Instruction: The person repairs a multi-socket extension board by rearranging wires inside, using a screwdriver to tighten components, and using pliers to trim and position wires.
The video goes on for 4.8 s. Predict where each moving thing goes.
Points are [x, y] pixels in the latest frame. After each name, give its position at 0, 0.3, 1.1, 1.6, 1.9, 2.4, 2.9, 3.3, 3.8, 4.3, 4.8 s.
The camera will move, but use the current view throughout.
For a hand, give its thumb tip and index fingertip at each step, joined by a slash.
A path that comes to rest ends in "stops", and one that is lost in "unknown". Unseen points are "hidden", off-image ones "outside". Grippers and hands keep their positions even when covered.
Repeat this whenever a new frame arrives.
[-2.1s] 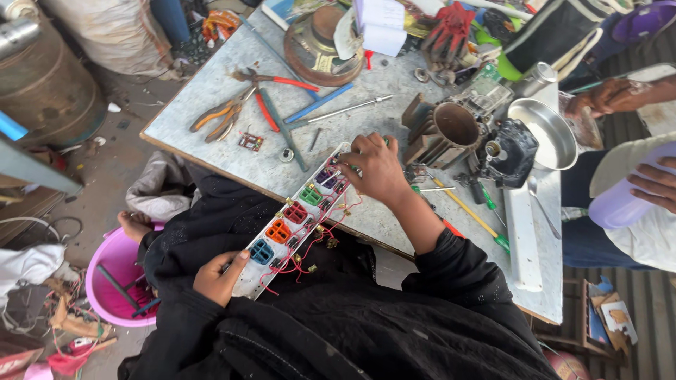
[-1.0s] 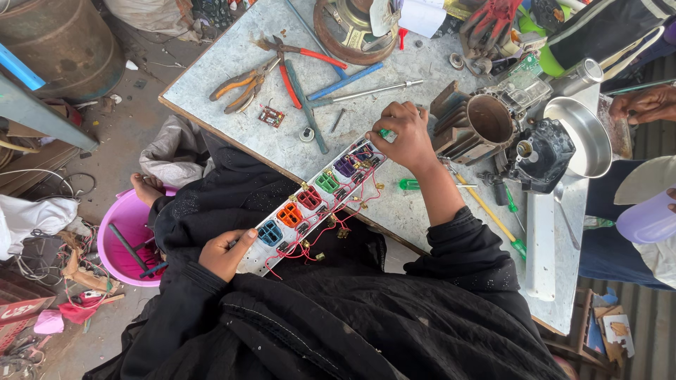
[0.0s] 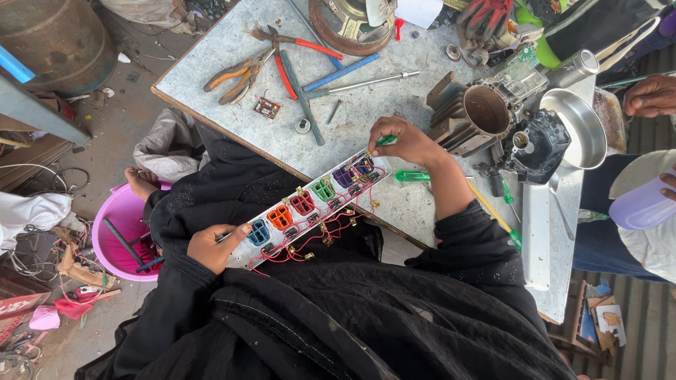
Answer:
small green screwdriver with yellow collar: [383, 141] [382, 141] [396, 142] [388, 159] [398, 160] [395, 171] [392, 176] [395, 166] [389, 170] [400, 168] [382, 175]
right hand: [373, 158]/[372, 152] [373, 157]/[371, 152] [397, 148]/[395, 142] [391, 166]/[387, 156] [408, 167]/[399, 157] [404, 176]/[397, 167] [398, 185]/[388, 172] [403, 172]/[396, 161] [385, 179]/[383, 165] [407, 175]/[398, 164] [387, 183]/[383, 171]

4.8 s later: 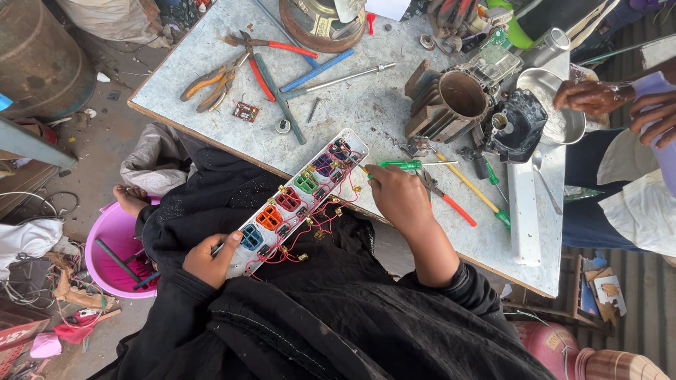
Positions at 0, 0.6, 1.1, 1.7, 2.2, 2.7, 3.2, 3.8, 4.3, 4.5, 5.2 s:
small green screwdriver with yellow collar: [368, 172] [354, 166] [373, 158] [376, 161] [380, 162] [379, 148] [373, 152] [396, 143] [366, 148] [367, 150] [349, 158]
left hand: [238, 236]/[236, 244] [243, 239]/[242, 243] [241, 239]/[247, 248] [235, 240]/[235, 243] [220, 238]/[221, 240] [220, 236]/[220, 239] [219, 233]/[220, 236] [227, 235]/[226, 238] [229, 239]/[227, 242] [227, 238]/[225, 241] [234, 241]/[234, 246]
right hand: [373, 180]/[367, 167] [356, 182]/[356, 161] [369, 171]/[374, 147] [380, 170]/[373, 152] [385, 171]/[375, 156] [392, 150]/[377, 144] [373, 159]/[366, 152] [393, 150]/[390, 140] [371, 147]/[363, 145] [368, 154]/[364, 148] [356, 166]/[354, 161]

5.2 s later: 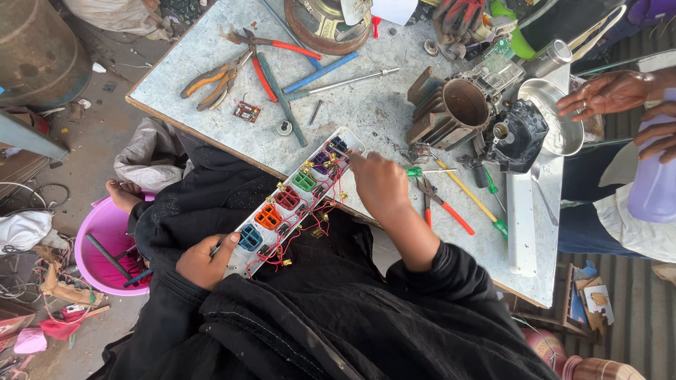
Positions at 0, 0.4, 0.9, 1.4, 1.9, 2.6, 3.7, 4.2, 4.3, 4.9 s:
white multi-socket extension board: [293, 204] [295, 204] [302, 201] [310, 202] [321, 191] [306, 186] [335, 117] [353, 85] [354, 102] [338, 107]
small green screwdriver with yellow collar: [352, 159] [344, 161] [346, 156] [346, 154] [364, 127] [387, 150] [392, 136] [400, 144] stops
left hand: [235, 238]/[234, 243] [237, 237]/[235, 242] [243, 239]/[246, 240] [254, 242]/[259, 241] [277, 243]/[282, 239] [237, 226]/[247, 232] [282, 151]/[265, 133] [297, 131]/[299, 105] [299, 144]/[304, 118] [298, 129]/[288, 124]
right hand: [358, 167]/[357, 162] [352, 180]/[345, 156] [356, 167]/[345, 153] [357, 176]/[348, 153] [360, 158]/[359, 130] [383, 159]/[388, 141] [386, 145]/[398, 121] [346, 176]/[348, 153] [349, 174]/[352, 156] [332, 136]/[358, 104]

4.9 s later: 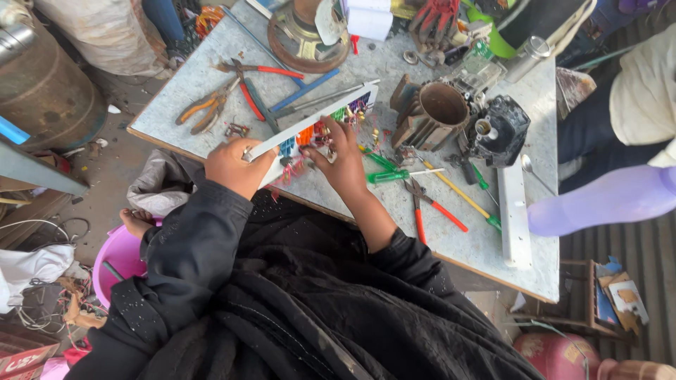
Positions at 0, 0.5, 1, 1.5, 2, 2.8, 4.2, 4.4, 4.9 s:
white multi-socket extension board: [314, 127] [300, 133] [318, 140] [318, 140] [318, 140] [318, 140] [347, 139] [333, 106] [337, 123]
small piece of red wire: hidden hidden [315, 177] [303, 186] [333, 190] [429, 175] [446, 194] stops
left hand: [273, 150]/[263, 146] [251, 155]/[246, 161] [238, 158]/[241, 156] [296, 162]/[317, 162] [328, 190]/[336, 180] [325, 199]/[329, 175] [338, 198]/[310, 153] [368, 194]/[361, 137] [349, 176]/[349, 152]
right hand: [308, 154]/[330, 122] [294, 204]/[285, 189] [331, 182]/[329, 172] [306, 209]/[311, 169] [328, 200]/[328, 193] [429, 177]/[427, 182] [347, 202]/[350, 176] [358, 202]/[371, 172] [360, 189]/[365, 163]

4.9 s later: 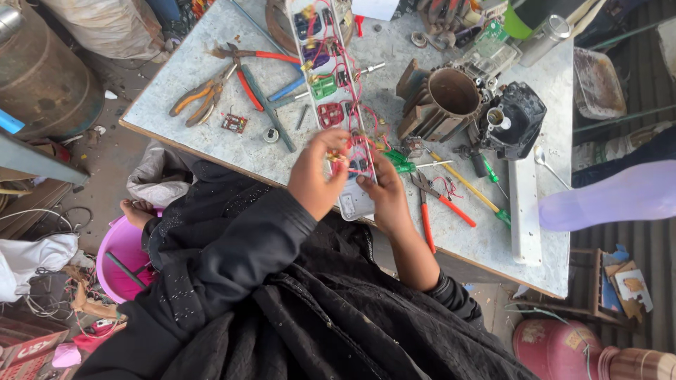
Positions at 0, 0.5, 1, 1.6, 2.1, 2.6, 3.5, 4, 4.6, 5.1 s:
white multi-socket extension board: [336, 106] [327, 133] [340, 126] [326, 115] [329, 131] [322, 133] [317, 134] stops
red-handled cutting pliers: [432, 196] [432, 196] [432, 196] [432, 196] [432, 196] [431, 195] [419, 201] [380, 217] [389, 201] [381, 215]
left hand: [347, 165]/[346, 139] [320, 161]/[299, 130] [308, 166]/[332, 148] [346, 189]/[339, 153] [358, 174]/[383, 156] [347, 173]/[349, 167] [342, 182]/[340, 177] [340, 182]/[337, 177] [377, 214]/[382, 197] [340, 194]/[344, 174]
right hand: [359, 177]/[365, 149] [359, 177]/[358, 154] [329, 214]/[344, 157] [363, 192]/[365, 161] [379, 186]/[374, 170] [424, 207]/[439, 192] [429, 227]/[426, 214] [400, 232]/[380, 221] [408, 228]/[393, 222] [397, 224]/[378, 241]

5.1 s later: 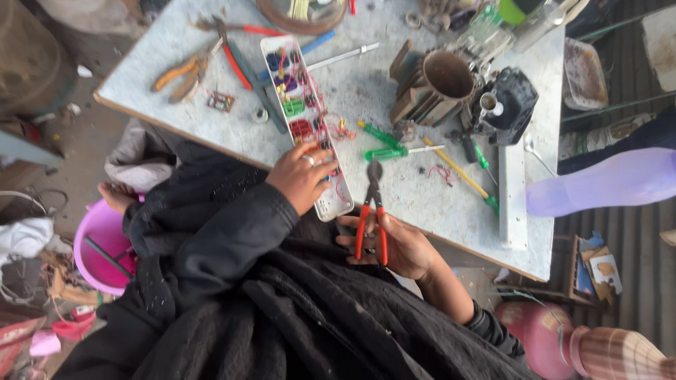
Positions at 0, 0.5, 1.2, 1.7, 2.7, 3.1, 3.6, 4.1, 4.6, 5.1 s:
white multi-socket extension board: [306, 127] [302, 129] [302, 138] [306, 143] [307, 140] [313, 139] [313, 143] [316, 142] [313, 130] [315, 129]
red-handled cutting pliers: [373, 204] [350, 219] [345, 215] [354, 225] [354, 215] [358, 210] [387, 219] [376, 230] [376, 226] [354, 221]
left hand: [330, 184]/[335, 164] [328, 179]/[323, 173] [333, 190]/[328, 184] [333, 180]/[329, 175] [337, 180]/[334, 174] [340, 190]/[344, 183] [333, 189]/[351, 171] [342, 197]/[347, 189] [331, 186]/[332, 180] [328, 177]/[329, 171]
right hand: [389, 213]/[370, 231] [367, 218]/[358, 244] [358, 222]/[335, 236] [373, 225]/[367, 252] [370, 212]/[344, 232] [377, 215]/[363, 234] [404, 220]/[398, 243] [392, 228]/[386, 252] [391, 226]/[379, 248] [365, 218]/[339, 241]

